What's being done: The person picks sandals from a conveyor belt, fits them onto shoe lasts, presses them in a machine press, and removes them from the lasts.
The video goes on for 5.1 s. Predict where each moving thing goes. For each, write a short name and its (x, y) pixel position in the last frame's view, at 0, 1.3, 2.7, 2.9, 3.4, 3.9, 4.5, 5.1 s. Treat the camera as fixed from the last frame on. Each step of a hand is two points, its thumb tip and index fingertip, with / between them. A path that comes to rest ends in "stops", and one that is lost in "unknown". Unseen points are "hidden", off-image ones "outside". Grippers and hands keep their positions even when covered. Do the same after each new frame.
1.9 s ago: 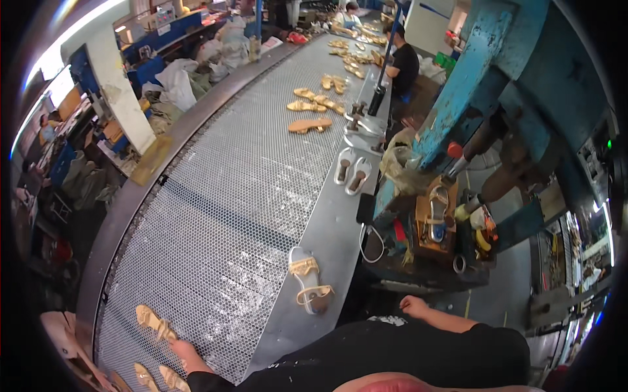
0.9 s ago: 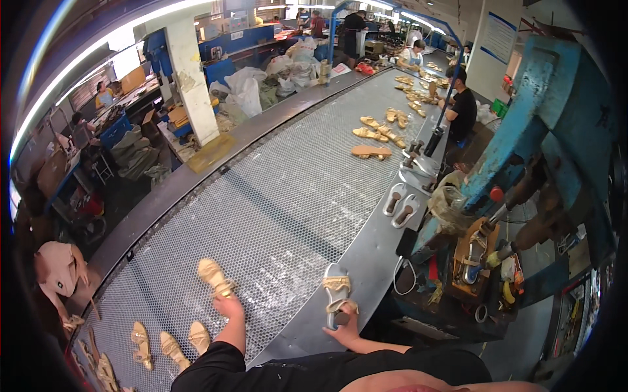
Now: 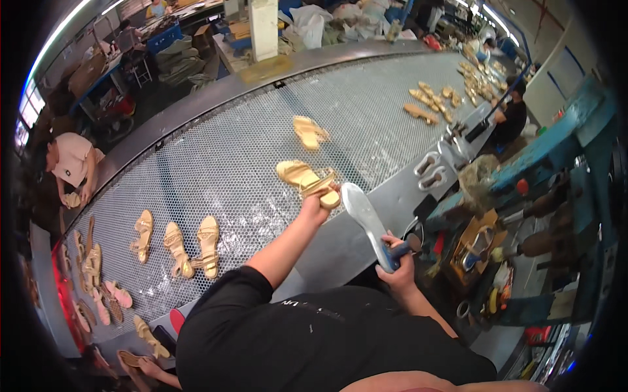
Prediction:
silver shoe last with blue heel: (371, 227) (479, 250) (483, 249) (483, 249) (483, 250) (481, 248) stops
silver shoe last with blue heel: (477, 249) (404, 250) (352, 234) (350, 235) (350, 236) (347, 238) stops
tan strappy sandal: (480, 244) (408, 246) (356, 229) (353, 229) (353, 230) (351, 232) stops
tan strappy sandal: (308, 183) (484, 244) (486, 243) (486, 243) (486, 245) (484, 242) stops
left hand: (328, 189)/(333, 184) (385, 279)/(396, 255) (340, 268)/(338, 245) (336, 268)/(335, 245) (340, 268)/(332, 245) (339, 272)/(333, 249) stops
right hand: (378, 265)/(390, 247) (455, 267)/(473, 263) (393, 366)/(393, 359) (408, 339)/(416, 331) (462, 261)/(478, 265) stops

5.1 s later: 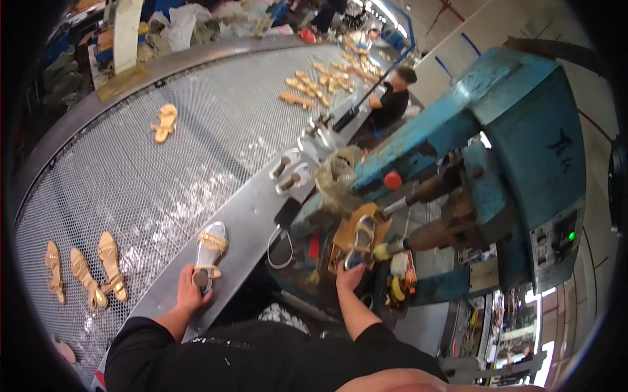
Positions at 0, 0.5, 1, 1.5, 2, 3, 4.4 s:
silver shoe last with blue heel: (360, 243) (361, 247) (362, 246) (362, 248) (363, 247) (367, 239) (312, 280)
tan strappy sandal: (363, 236) (364, 240) (365, 239) (365, 240) (365, 240) (369, 232) (316, 261)
left hand: (210, 295)/(199, 270) (210, 295)/(196, 271) (211, 293)/(198, 270) (212, 295)/(200, 272) (212, 296)/(200, 273) (186, 290)/(174, 267) (157, 277)/(158, 264)
right hand: (343, 263)/(362, 263) (341, 264)/(363, 263) (343, 264)/(364, 262) (344, 265)/(365, 264) (343, 264)/(364, 263) (362, 250)/(378, 253) (307, 288)/(324, 275)

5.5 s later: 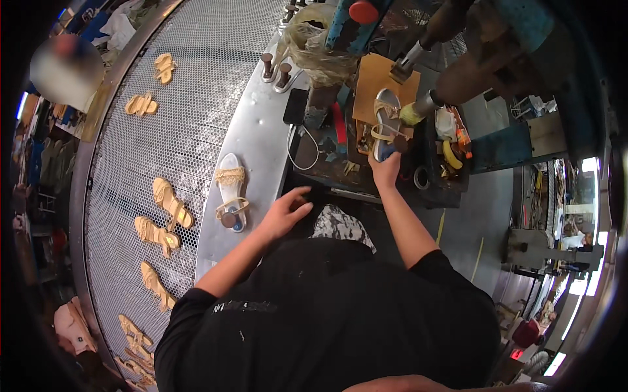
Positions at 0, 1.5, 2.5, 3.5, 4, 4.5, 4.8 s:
silver shoe last with blue heel: (386, 125) (387, 115) (387, 115) (243, 188) (239, 196) stops
silver shoe last with blue heel: (232, 192) (245, 184) (387, 209) (392, 113) (401, 110) (395, 122) (343, 171)
tan strappy sandal: (231, 186) (235, 180) (141, 104) stops
tan strappy sandal: (172, 202) (172, 202) (172, 202) (172, 202) (172, 202) (188, 186) (199, 233)
tan strappy sandal: (156, 235) (173, 256) (387, 204) (393, 105) (399, 102) (394, 114) (343, 158)
tan strappy sandal: (387, 118) (389, 104) (389, 104) (243, 182) (239, 190) stops
left hand: (308, 208)/(308, 190) (186, 253)/(188, 243) (361, 166)/(359, 140) (260, 226)/(242, 205) (213, 204)/(188, 210) (199, 202)/(193, 198) (230, 232)/(239, 218)
right hand: (370, 156)/(389, 146) (248, 213)/(252, 182) (374, 233)/(392, 223) (378, 142)/(396, 137) (392, 135)/(415, 128) (385, 152)/(409, 144) (335, 197)/(352, 180)

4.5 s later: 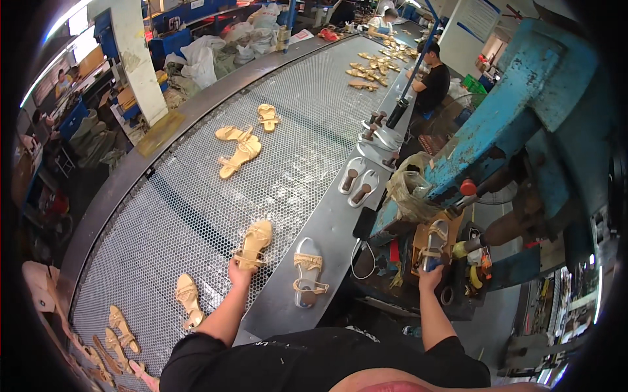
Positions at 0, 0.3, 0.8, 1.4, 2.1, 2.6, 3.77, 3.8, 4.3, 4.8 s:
silver shoe last with blue heel: (435, 246) (395, 280) (361, 311) (434, 254) (440, 241) (441, 241) (397, 285) (405, 285) (434, 250) (440, 244)
tan strappy sandal: (253, 246) (275, 289) (314, 242) (435, 248) (442, 234) (443, 234) (230, 176) stops
tan strappy sandal: (436, 239) (393, 267) (272, 159) (253, 157) stops
tan strappy sandal: (189, 301) (189, 301) (189, 301) (189, 301) (191, 278) (235, 254) (396, 280) (404, 280) (436, 244) (438, 238)
left hand: (252, 263)/(246, 257) (292, 301)/(298, 292) (326, 259)/(334, 255) (299, 296)/(287, 275) (204, 296)/(189, 297) (232, 276)/(223, 262) (387, 303)/(386, 284) (392, 308)/(392, 287) (274, 311)/(261, 297) (283, 319)/(268, 304)
right hand: (421, 268)/(440, 264) (385, 296)/(400, 285) (375, 335)/(382, 319) (415, 274)/(429, 273) (429, 257)/(451, 257) (425, 260)/(446, 258) (383, 318)/(396, 300) (390, 314)/(405, 296) (417, 273)/(435, 262) (430, 256)/(446, 252)

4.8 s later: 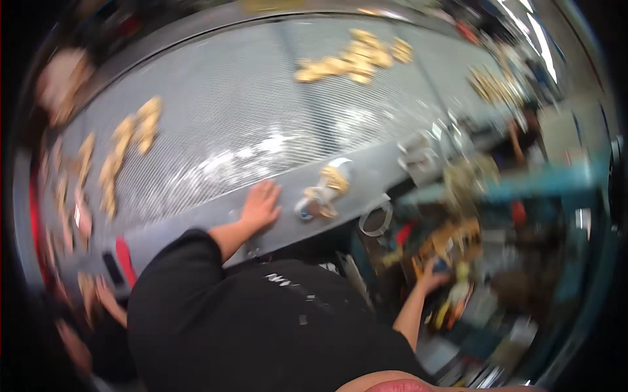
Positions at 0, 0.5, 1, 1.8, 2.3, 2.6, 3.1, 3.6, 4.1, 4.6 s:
silver shoe last with blue heel: (325, 190) (325, 190) (325, 190) (346, 198) (318, 226) (390, 263) (404, 333) (425, 295) (445, 260) (454, 262)
silver shoe last with blue heel: (446, 255) (453, 247) (447, 252) (447, 252) (447, 252) (447, 252) (447, 252) (415, 258) (305, 190) (300, 199)
tan strappy sandal: (449, 248) (457, 241) (453, 247) (453, 247) (453, 247) (453, 247) (453, 247) (420, 255) (310, 185) (304, 191)
tan strappy sandal: (330, 184) (330, 184) (330, 184) (345, 189) (265, 78) (293, 76) stops
tan strappy sandal: (148, 123) (148, 123) (148, 123) (215, 163) (286, 133) (399, 263) (413, 328) (434, 292) (451, 255) (459, 256)
left hand: (278, 209)/(277, 186) (269, 212)/(274, 191) (163, 150)/(150, 156) (227, 178)/(240, 166) (303, 153)/(311, 151) (372, 285)/(374, 276) (411, 253)/(428, 224) (379, 270)/(399, 262) (285, 224)/(285, 199) (289, 229)/(292, 199)
right hand: (431, 258)/(444, 267) (433, 255)/(448, 267) (315, 242)/(327, 237) (329, 209)/(351, 204) (323, 270)/(341, 250) (356, 290)/(380, 281) (377, 339)/(394, 340) (402, 300)/(419, 301) (415, 266)/(428, 275) (387, 285)/(409, 282)

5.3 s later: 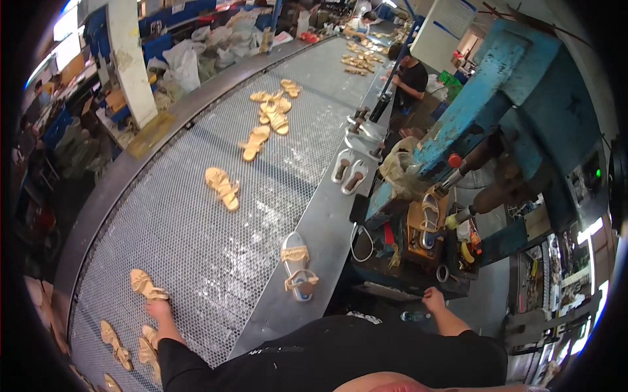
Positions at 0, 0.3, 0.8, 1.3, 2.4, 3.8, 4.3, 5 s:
silver shoe last with blue heel: (430, 220) (434, 223) (426, 243) (379, 286) (434, 219) (432, 233) stops
tan strappy sandal: (430, 214) (433, 216) (419, 233) (260, 169) stops
tan strappy sandal: (148, 286) (227, 259) (276, 283) (303, 244) (439, 213) (431, 228) stops
tan strappy sandal: (116, 344) (116, 344) (116, 344) (116, 344) (116, 344) (116, 344) (119, 333) (129, 315)
left hand: (163, 299)/(152, 303) (222, 273)/(210, 268) (293, 282)/(293, 271) (315, 242)/(315, 236) (367, 312)/(369, 298) (146, 379)/(133, 375) (136, 351)/(130, 359) (149, 335)/(139, 336)
right hand: (424, 300)/(428, 293) (426, 249)/(440, 237) (408, 258)/(424, 250) (385, 308)/(386, 280) (414, 242)/(428, 239) (326, 324)/(323, 304) (416, 324)/(423, 308) (406, 321)/(409, 312)

